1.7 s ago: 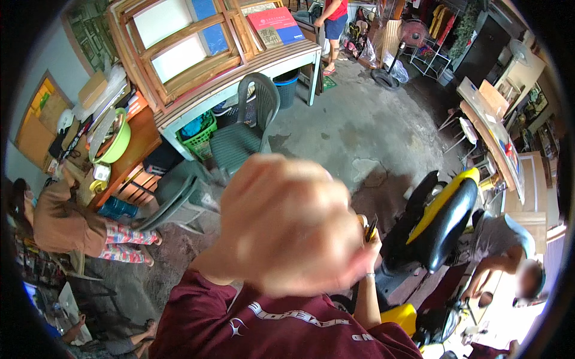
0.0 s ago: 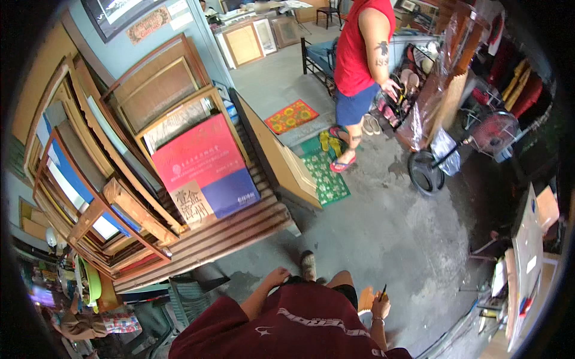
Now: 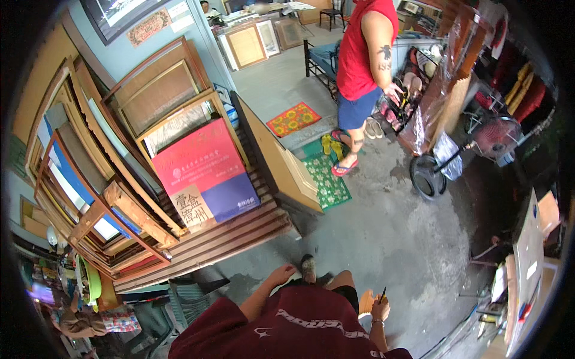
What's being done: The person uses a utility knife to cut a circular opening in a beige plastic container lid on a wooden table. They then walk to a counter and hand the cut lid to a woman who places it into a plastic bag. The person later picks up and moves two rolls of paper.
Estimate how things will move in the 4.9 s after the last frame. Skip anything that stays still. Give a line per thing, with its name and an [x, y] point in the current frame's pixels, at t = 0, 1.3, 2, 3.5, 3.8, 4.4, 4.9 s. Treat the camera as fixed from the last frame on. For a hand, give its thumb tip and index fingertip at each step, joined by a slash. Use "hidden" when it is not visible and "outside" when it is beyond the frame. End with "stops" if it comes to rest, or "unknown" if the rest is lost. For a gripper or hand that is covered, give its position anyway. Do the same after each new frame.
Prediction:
beige plastic lid with round hole: [366, 303] [393, 244] [390, 234] [373, 191] [364, 177] [327, 194] [276, 254]
yellow and black utility knife: [382, 297] [391, 231] [388, 224] [383, 184] [406, 154] [380, 163] [317, 244]
left hand: [294, 271]/[293, 269] [347, 55]/[312, 32] [343, 34]/[332, 1] [337, 225]/[332, 229] [336, 186]/[334, 189] [299, 205]/[296, 197] [265, 248]/[245, 243]
right hand: [376, 297]/[378, 300] [385, 239]/[388, 236] [383, 231]/[386, 229] [380, 189]/[380, 191] [398, 153]/[395, 159] [369, 164]/[364, 163] [308, 245]/[310, 244]

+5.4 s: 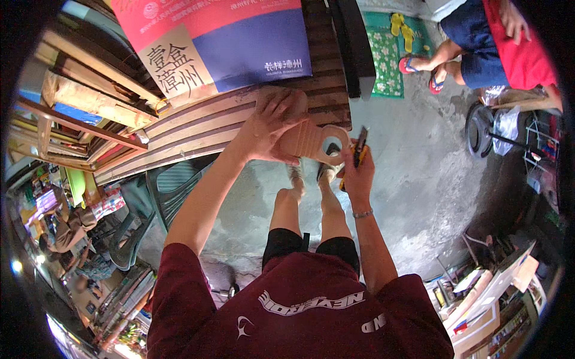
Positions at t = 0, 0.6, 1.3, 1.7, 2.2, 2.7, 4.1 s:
beige plastic lid with round hole: [297, 133] [303, 132] [299, 131] [291, 124] stops
yellow and black utility knife: [358, 154] [317, 175] [312, 175] [311, 167] [310, 163] [308, 162] [322, 221]
left hand: [294, 164]/[309, 115] [299, 153]/[316, 113] [292, 153]/[313, 112] [289, 147]/[304, 106] [289, 149]/[305, 106] [290, 143]/[306, 106] [273, 152]/[289, 111]
right hand: [345, 149]/[349, 145] [312, 176]/[316, 172] [306, 177]/[314, 171] [307, 170]/[314, 165] [305, 166]/[312, 161] [303, 165]/[309, 162] [318, 219]/[320, 220]

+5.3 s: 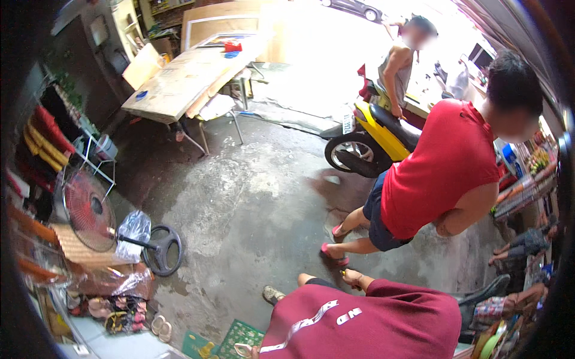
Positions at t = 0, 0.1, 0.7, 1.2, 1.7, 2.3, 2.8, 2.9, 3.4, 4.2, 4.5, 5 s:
beige plastic lid with round hole: [244, 350] [235, 342] [207, 221] [196, 195] [184, 182] [191, 148] [203, 93] [202, 84] [189, 75] [208, 71] stops
yellow and black utility knife: [344, 273] [339, 273] [312, 219] [270, 134] [241, 119] [255, 109] [280, 77] [266, 68] [226, 75] [221, 68] stops
thin paint-stained plywood board: [216, 107] [216, 107] [216, 107] [216, 107] [216, 107] [235, 97] [255, 63] [242, 56] [209, 64] stops
left hand: [252, 335]/[247, 336] [244, 328]/[241, 329] [213, 214]/[203, 221] [206, 193]/[196, 201] [195, 179]/[184, 188] [198, 146]/[187, 152] [209, 92]/[199, 94] [208, 85]/[198, 85] [193, 78]/[185, 72] [214, 73]/[208, 67] stops
right hand: [342, 278]/[345, 278] [333, 277]/[338, 276] [307, 221]/[311, 223] [262, 131]/[263, 134] [236, 115]/[237, 118] [253, 106]/[256, 108] [278, 74]/[280, 74] [265, 65]/[267, 66] [227, 75]/[224, 73] [221, 69]/[221, 68] stops

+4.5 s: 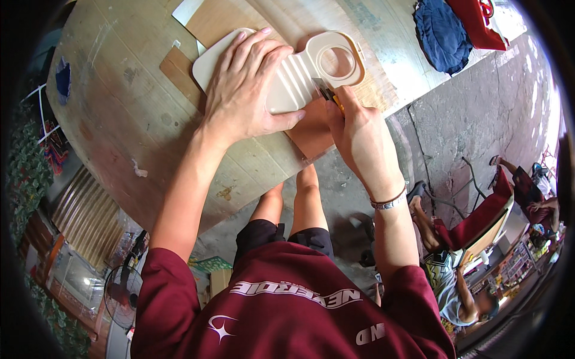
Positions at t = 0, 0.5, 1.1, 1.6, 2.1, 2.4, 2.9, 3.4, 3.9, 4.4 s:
yellow and black utility knife: [334, 100] [329, 105] [329, 125] [330, 109] [330, 114] [330, 127] [329, 109] [327, 113] [336, 109] [331, 107]
right hand: [334, 111]/[336, 97] [334, 116]/[335, 103] [331, 137]/[336, 132] [330, 121]/[336, 120] [329, 126]/[335, 126] [328, 136]/[334, 137] [328, 121]/[334, 120] [325, 125]/[331, 125] [333, 123]/[340, 124] [334, 122]/[338, 114]

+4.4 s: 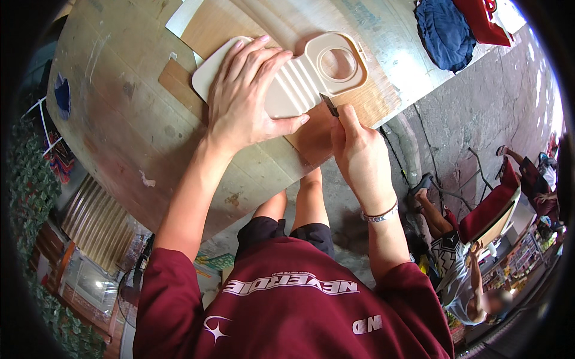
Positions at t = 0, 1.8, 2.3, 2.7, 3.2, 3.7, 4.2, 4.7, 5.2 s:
yellow and black utility knife: [333, 110] [333, 116] [326, 122] [333, 105] [332, 109] [327, 115] [334, 111] [330, 107] [374, 118]
right hand: [337, 126]/[340, 117] [334, 130]/[338, 123] [326, 135]/[333, 131] [330, 117]/[340, 114] [333, 123]/[337, 116] [326, 126]/[333, 123] [332, 127]/[339, 122] [330, 122]/[336, 118] [365, 123]/[375, 126]

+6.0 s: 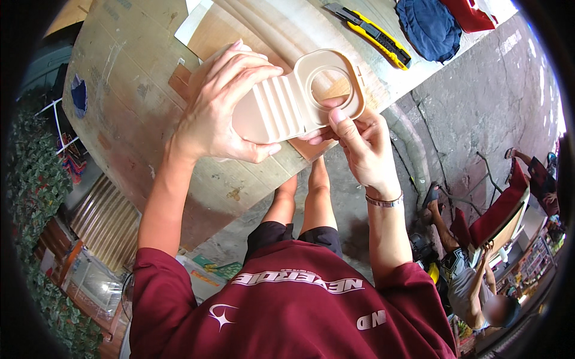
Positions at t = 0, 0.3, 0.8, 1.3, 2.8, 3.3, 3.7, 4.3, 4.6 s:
beige plastic lid with round hole: [274, 103] [276, 103] [272, 87] [268, 88] [271, 89] [265, 87] [289, 63] [289, 56] [288, 52]
yellow and black utility knife: [373, 34] [373, 34] [373, 20] [309, 89] [318, 130] [355, 59] [324, 158] [317, 100] [294, 87]
left hand: [266, 137]/[280, 71] [269, 137]/[287, 72] [282, 123]/[270, 48] [284, 119]/[266, 48] [281, 118]/[272, 50] [243, 122]/[204, 110] [272, 25]/[269, 2] [281, 119]/[263, 107] [277, 112]/[278, 96]
right hand: [335, 111]/[317, 103] [334, 116]/[319, 105] [376, 32]/[381, 15] [321, 109]/[315, 72] [327, 151]/[323, 116] [347, 71]/[355, 59] [302, 162]/[320, 155] [337, 114]/[325, 87] [320, 95]/[297, 68]

